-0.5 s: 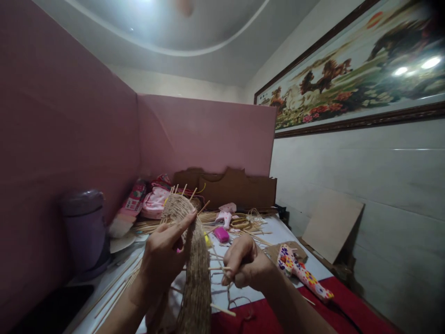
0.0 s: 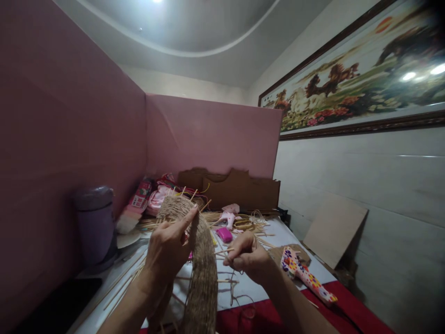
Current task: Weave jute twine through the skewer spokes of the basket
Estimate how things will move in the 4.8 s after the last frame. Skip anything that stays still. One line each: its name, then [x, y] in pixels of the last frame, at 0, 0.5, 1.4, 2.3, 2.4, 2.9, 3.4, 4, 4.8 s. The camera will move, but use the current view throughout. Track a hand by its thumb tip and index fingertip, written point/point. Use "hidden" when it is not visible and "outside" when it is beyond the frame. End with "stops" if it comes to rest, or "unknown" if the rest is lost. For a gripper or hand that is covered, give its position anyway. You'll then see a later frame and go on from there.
woven jute basket with skewer spokes: [188, 267] [188, 267] [188, 269] [187, 272] [187, 273] [180, 275] [173, 273] [175, 271] [176, 265]
jute twine strand: [226, 263] [225, 262] [220, 262] [216, 254] [216, 252] [214, 249] [212, 260] [217, 262] [216, 270]
left hand: [190, 230]/[197, 209] [190, 228]/[195, 208] [189, 228]/[196, 208] [185, 237]/[191, 208] [185, 237]/[189, 207] [173, 231]/[175, 209] [167, 231]/[168, 207] [167, 229]/[167, 208] [164, 227]/[162, 207]
right hand: [235, 266]/[231, 257] [233, 263]/[231, 255] [229, 266]/[226, 256] [222, 260]/[217, 252] [221, 256]/[216, 251] [215, 250]/[215, 257] [212, 262]/[212, 265] [220, 263]/[220, 270] [220, 271]/[218, 276]

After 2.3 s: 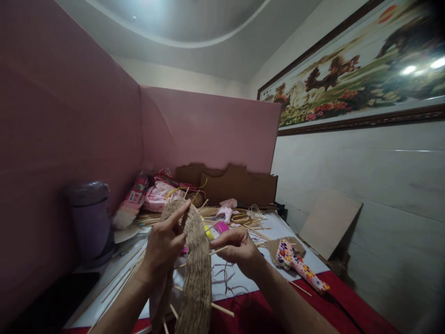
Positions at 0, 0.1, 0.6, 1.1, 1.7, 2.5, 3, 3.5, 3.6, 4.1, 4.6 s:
woven jute basket with skewer spokes: [184, 265] [183, 266] [177, 268] [170, 266] [171, 265] [172, 259] [171, 255] [168, 252] [168, 253] [172, 253] [172, 250]
jute twine strand: [211, 247] [211, 245] [210, 242] [208, 253] [213, 254] [212, 262] [215, 289] [209, 300] [209, 300] [213, 293] [222, 315]
left hand: [182, 232]/[187, 203] [181, 231]/[186, 202] [170, 225]/[171, 203] [163, 226]/[164, 202] [164, 224]/[163, 203] [161, 222]/[159, 202] [163, 222]/[157, 207] [160, 220]/[152, 205] [160, 221]/[153, 206] [162, 222]/[159, 204] [163, 220]/[159, 205]
right hand: [217, 253]/[212, 245] [216, 249]/[211, 244] [211, 243]/[210, 250] [208, 255]/[208, 258] [216, 255]/[215, 262] [215, 263]/[214, 268] [221, 294]/[214, 300] [215, 309]/[205, 313] [218, 312]/[206, 316] [226, 307]/[211, 303] [230, 328]/[214, 319]

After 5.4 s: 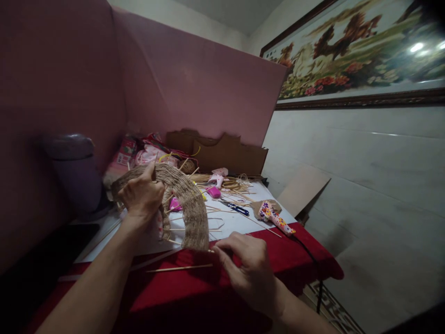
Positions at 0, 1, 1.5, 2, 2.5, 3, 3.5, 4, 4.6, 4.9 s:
woven jute basket with skewer spokes: [167, 206] [169, 210] [171, 213] [173, 215] [177, 221] [178, 226] [179, 230] [180, 233] [181, 235] [181, 237]
jute twine strand: [213, 247] [221, 231] [216, 224] [217, 219] [218, 211] [213, 205] [215, 198] [212, 198] [214, 198] [209, 195]
left hand: [157, 181]/[150, 165] [163, 184]/[161, 166] [166, 187]/[165, 169] [168, 186]/[167, 167] [172, 186]/[174, 169] [176, 188]/[178, 172] [183, 186]/[185, 174] [183, 187]/[187, 175] [189, 193]/[194, 181] [190, 196]/[197, 184]
right hand: [218, 251]/[215, 254] [227, 229]/[226, 232] [217, 224]/[223, 227] [216, 219]/[219, 222] [220, 206]/[223, 208] [212, 204]/[218, 206] [216, 190]/[220, 190] [211, 196]/[214, 198] [211, 188]/[216, 189] [205, 193]/[214, 190]

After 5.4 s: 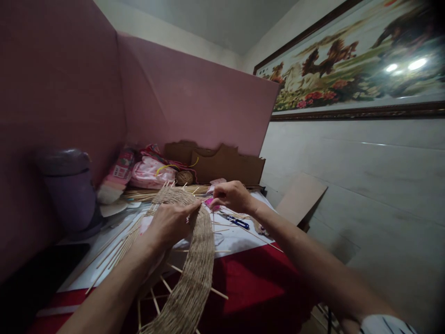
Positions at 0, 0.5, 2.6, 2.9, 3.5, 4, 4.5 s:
woven jute basket with skewer spokes: [179, 256] [181, 256] [187, 255] [190, 258] [193, 256] [192, 243] [185, 238]
jute twine strand: [213, 210] [212, 208] hidden [208, 193] [204, 194] [208, 177] [212, 154]
left hand: [194, 212]/[201, 201] [195, 213]/[204, 201] [196, 223]/[212, 209] [202, 225]/[214, 213] [200, 236]/[213, 220] [202, 213]/[212, 202] [191, 205]/[201, 189]

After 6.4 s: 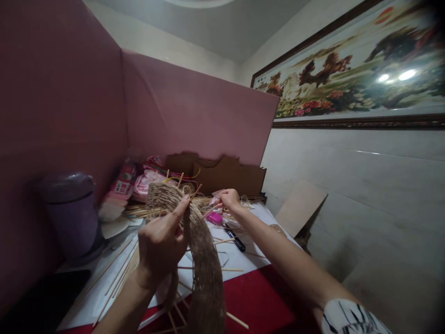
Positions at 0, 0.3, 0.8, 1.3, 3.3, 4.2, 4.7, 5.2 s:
jute twine strand: hidden [218, 214] [206, 218] [198, 187] [195, 207] [203, 214] [205, 215] [207, 217]
left hand: [180, 220]/[188, 199] [180, 218]/[186, 198] [189, 219]/[194, 202] [186, 218]/[192, 200] [185, 218]/[190, 199] [182, 217]/[186, 198] [177, 222]/[186, 198] [190, 219]/[194, 201]

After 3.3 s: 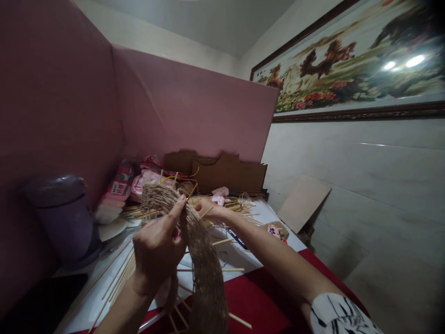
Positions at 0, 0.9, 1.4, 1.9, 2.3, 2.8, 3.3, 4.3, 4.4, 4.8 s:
woven jute basket with skewer spokes: [188, 260] [186, 264] [186, 263] [188, 263] [190, 259] [199, 261] [202, 264] [204, 272] [206, 272] [209, 272]
jute twine strand: [194, 206] [202, 213] [204, 215] [206, 216] [203, 212] [212, 214] [214, 215] [220, 223] stops
left hand: [180, 219]/[185, 199] [178, 218]/[182, 198] [172, 223]/[181, 198] [186, 220]/[190, 201] [191, 230]/[200, 211] [201, 244]/[217, 222] [204, 249]/[224, 230] [204, 262]/[228, 245] [204, 263]/[229, 246] [207, 268]/[232, 251]
right hand: [188, 214]/[191, 213] [202, 220]/[201, 220] unknown

